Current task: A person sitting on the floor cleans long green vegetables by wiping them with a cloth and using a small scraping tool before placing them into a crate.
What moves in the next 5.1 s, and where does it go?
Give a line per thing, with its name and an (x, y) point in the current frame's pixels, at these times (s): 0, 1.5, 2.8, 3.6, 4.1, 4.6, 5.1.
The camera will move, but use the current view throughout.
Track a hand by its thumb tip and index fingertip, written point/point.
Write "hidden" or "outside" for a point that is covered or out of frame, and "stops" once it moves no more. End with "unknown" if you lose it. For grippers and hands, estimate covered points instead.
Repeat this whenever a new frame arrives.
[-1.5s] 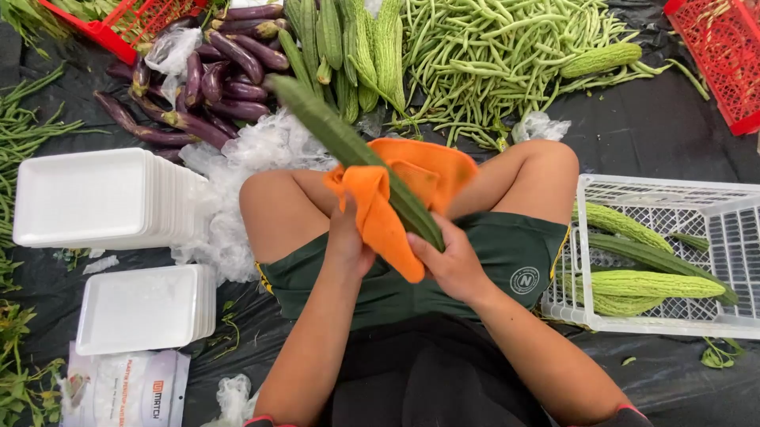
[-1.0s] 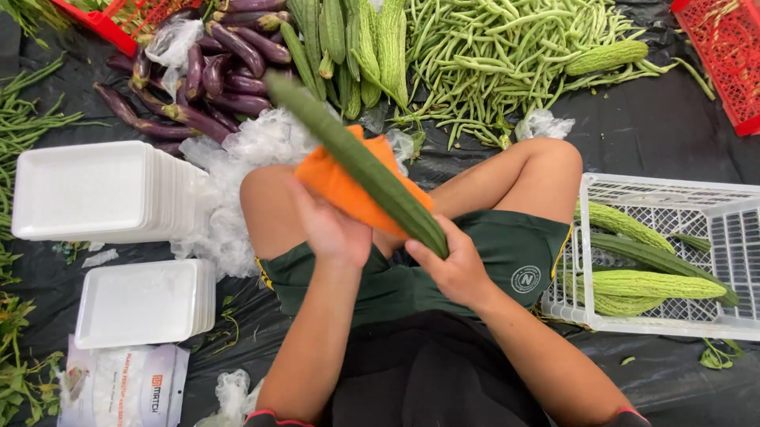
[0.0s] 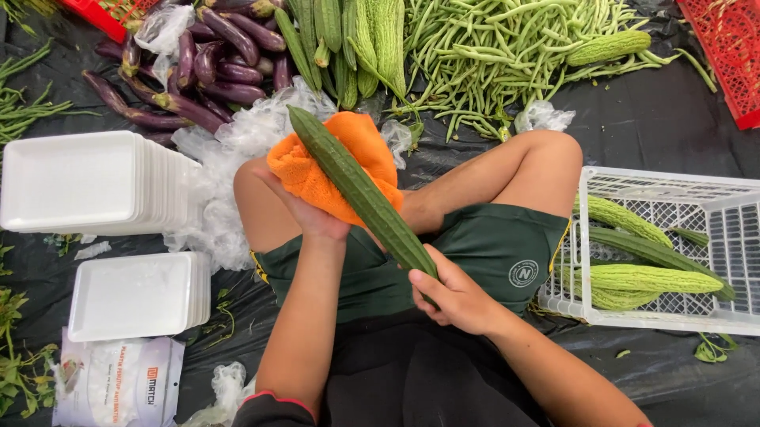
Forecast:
orange cloth: (332, 168) (399, 185) (308, 210) (355, 194) (357, 184) (370, 173) (500, 237)
large dark green ridged gourd: (362, 192) (409, 191) (305, 219) (355, 194) (372, 181) (413, 189) (567, 169)
left hand: (263, 155)/(304, 133) (356, 145)/(388, 131) (283, 179)/(312, 160) (301, 163)/(331, 141) (300, 145)/(333, 116) (366, 165)/(366, 115) (517, 259)/(529, 191)
right hand: (415, 266)/(411, 277) (464, 271)/(448, 281) (371, 301)/(379, 306) (409, 270)/(392, 270) (431, 255)/(421, 276) (464, 259)/(436, 276) (530, 259)/(473, 269)

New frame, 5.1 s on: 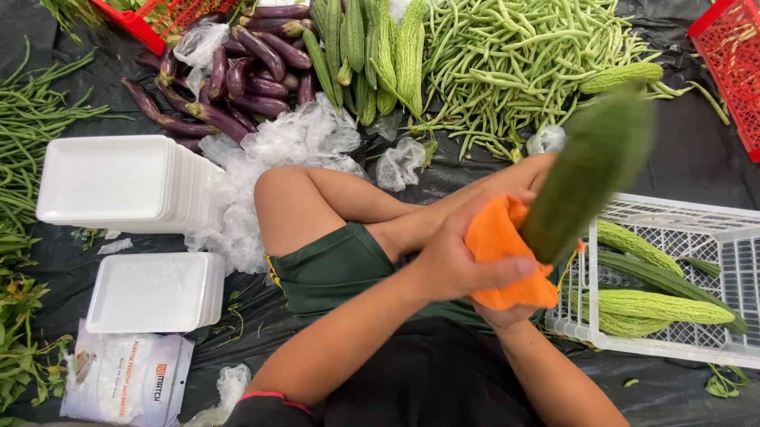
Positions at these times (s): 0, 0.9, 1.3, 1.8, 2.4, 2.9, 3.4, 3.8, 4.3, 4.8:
orange cloth: (508, 249) (389, 185) (359, 172) (373, 178) (387, 186) (425, 191) (543, 222) (561, 239) (562, 242) (493, 211)
large dark green ridged gourd: (576, 190) (391, 170) (381, 187) (402, 199) (422, 205) (494, 227) (580, 226) (589, 230) (586, 245) (526, 228)
left hand: (524, 272)/(538, 207) (339, 125)/(380, 133) (331, 141)/(340, 124) (339, 130)/(366, 118) (354, 128)/(381, 120) (382, 112)/(425, 103) (518, 125)/(577, 135) (543, 155)/(604, 165) (549, 152)/(595, 179) (464, 126)/(521, 137)
right hand: (536, 275)/(480, 282) (438, 242)/(417, 230) (430, 271)/(421, 272) (447, 278)/(434, 282) (474, 255)/(441, 232) (582, 335)/(533, 265) (643, 341)/(589, 277) (641, 340)/(593, 292) (639, 348)/(593, 315) (577, 350)/(553, 280)

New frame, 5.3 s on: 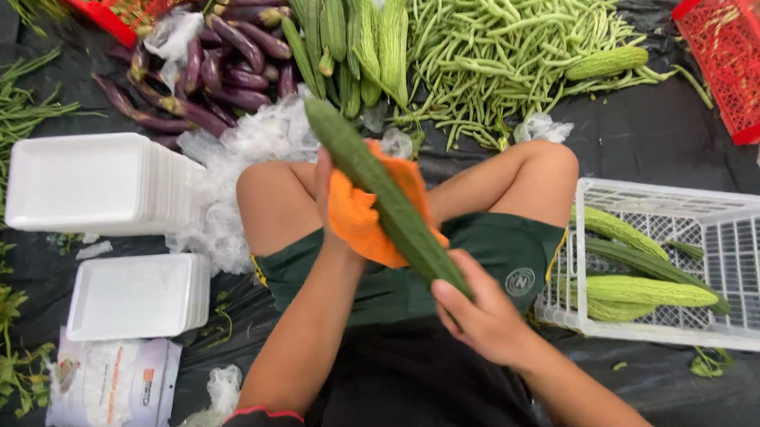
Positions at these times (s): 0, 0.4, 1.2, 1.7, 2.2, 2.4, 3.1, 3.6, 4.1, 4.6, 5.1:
orange cloth: (375, 208) (377, 208) (365, 194) (322, 184) (315, 200) (337, 195) (354, 241) (386, 249) (430, 247) (405, 205) (363, 188)
large dark green ridged gourd: (389, 199) (371, 180) (371, 188) (355, 212) (391, 229) (373, 214) (385, 247) (421, 250) (417, 221) (410, 186) (388, 199)
left hand: (330, 161)/(375, 156) (331, 164)/(363, 173) (299, 165)/(336, 156) (285, 155)/(312, 151) (296, 163)/(307, 158) (295, 158)/(316, 147) (272, 180)/(325, 170) (290, 166)/(360, 159) (367, 158)/(403, 154) (346, 172)/(367, 164) (307, 141)/(359, 132)
right hand: (439, 286)/(427, 272) (409, 231)/(409, 255) (410, 224)/(410, 256) (405, 250)/(407, 280) (437, 275)/(440, 288) (413, 279)/(425, 284) (481, 333)/(449, 342) (552, 377)/(501, 319) (489, 301)/(470, 327) (466, 266)/(451, 293) (445, 267)/(433, 293)

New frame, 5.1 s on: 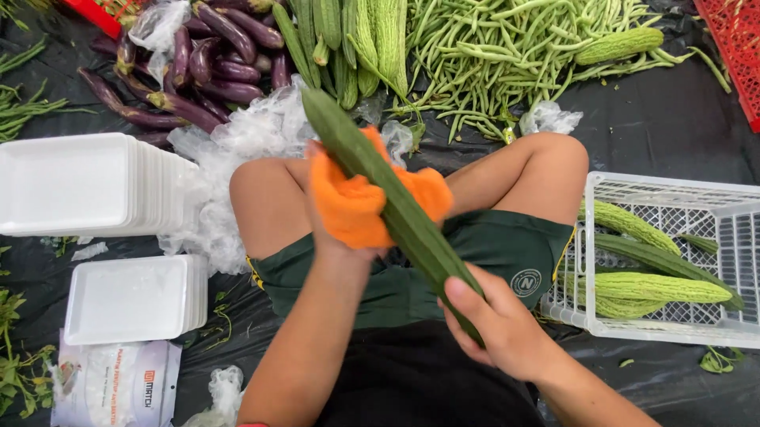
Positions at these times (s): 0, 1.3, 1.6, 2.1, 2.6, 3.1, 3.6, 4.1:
orange cloth: (368, 196) (411, 211) (407, 218) (359, 222) (395, 199) (369, 209) (393, 195) (401, 204)
large dark green ridged gourd: (394, 208) (430, 208) (421, 186) (378, 188) (395, 154) (377, 200) (389, 168) (407, 164)
left hand: (309, 147)/(364, 137) (405, 185)/(410, 173) (406, 185)/(410, 181) (332, 185)/(366, 174) (376, 203)/(369, 164) (339, 170)/(327, 139) (339, 195)/(379, 173) (360, 228)/(399, 199)
right hand: (455, 281)/(441, 306) (449, 292)/(471, 240) (440, 272)/(446, 215) (389, 285)/(408, 215) (408, 232)/(432, 172) (410, 295)/(422, 224) (412, 273)/(432, 203) (441, 256)/(442, 193)

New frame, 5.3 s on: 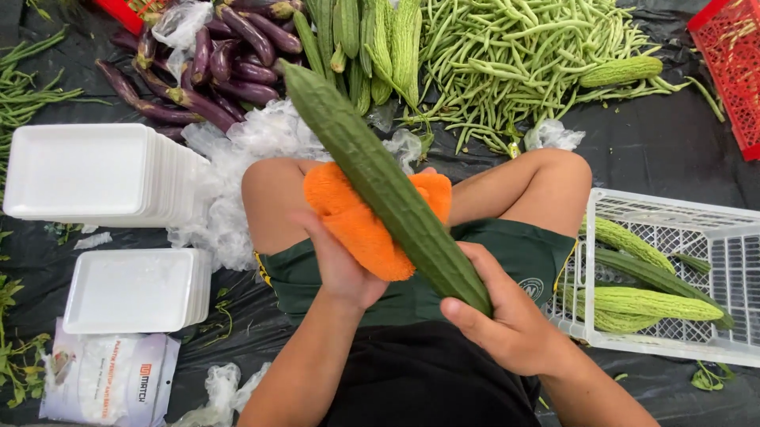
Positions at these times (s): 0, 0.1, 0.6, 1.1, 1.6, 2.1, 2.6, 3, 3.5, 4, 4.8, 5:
orange cloth: (374, 216) (365, 217) (333, 206) (355, 220) (351, 213) (335, 208) (337, 206) (393, 227) (362, 216) (344, 210) (318, 225) (326, 242)
large dark green ridged gourd: (388, 190) (374, 197) (371, 224) (387, 232) (404, 233) (390, 224) (392, 208) (417, 200) (410, 224) (397, 226) (722, 247) (746, 272)
left hand: (292, 219)/(367, 178) (299, 193)/(351, 178) (295, 189)/(324, 155) (321, 191)/(360, 169) (309, 179)/(353, 153) (290, 173)/(332, 141) (293, 181)/(337, 149) (359, 198)/(402, 181) (305, 175)/(340, 160) (306, 179)/(328, 173) (306, 208)/(337, 202) (317, 230)/(348, 228)
right hand: (451, 305)/(436, 254) (433, 304)/(425, 259) (446, 306)/(419, 279) (451, 305)/(430, 309) (477, 369)/(460, 282) (474, 339)/(462, 270) (480, 310)/(488, 242) (457, 268)/(433, 267) (457, 277)/(423, 277) (456, 300)/(448, 260) (719, 296)/outside (717, 291)/outside

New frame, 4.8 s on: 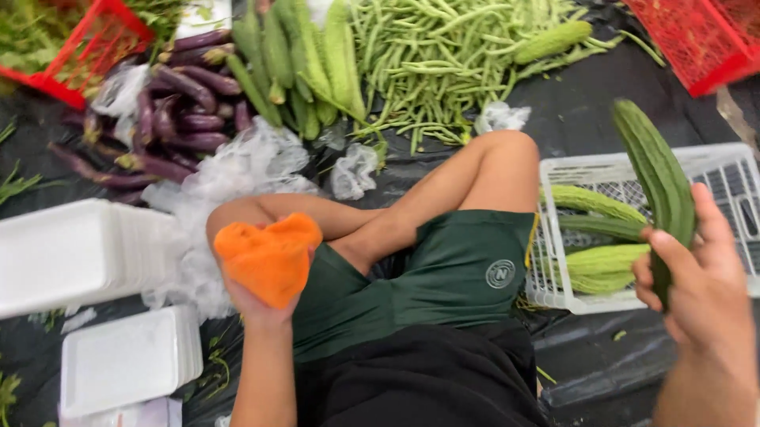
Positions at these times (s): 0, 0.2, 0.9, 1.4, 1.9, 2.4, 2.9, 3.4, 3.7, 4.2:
orange cloth: (268, 256) (281, 271) (316, 267) (351, 196) (394, 140) (370, 168) (373, 178) (361, 183) stops
large dark green ridged gourd: (663, 190) (696, 207) (644, 222) (644, 201) (640, 190) stops
slim green ridged gourd: (253, 53) (253, 53) (253, 53) (253, 53) (253, 53) (253, 53) (253, 53) (253, 53) (250, 48) (247, 25)
left hand: (253, 243)/(282, 230) (269, 261)/(300, 252) (310, 256)/(344, 250) (340, 179)/(370, 183) (372, 118)/(395, 134) (359, 152)/(361, 165) (359, 173)/(354, 170) (293, 112)/(271, 107) (251, 95)/(251, 99) (308, 114)/(294, 114)
right hand: (661, 241)/(697, 186) (667, 233)/(722, 205) (597, 218)/(631, 216) (561, 216)/(584, 204) (517, 164)/(519, 142) (369, 184)/(374, 147) (384, 182)/(369, 159) (368, 198)/(364, 161) stops

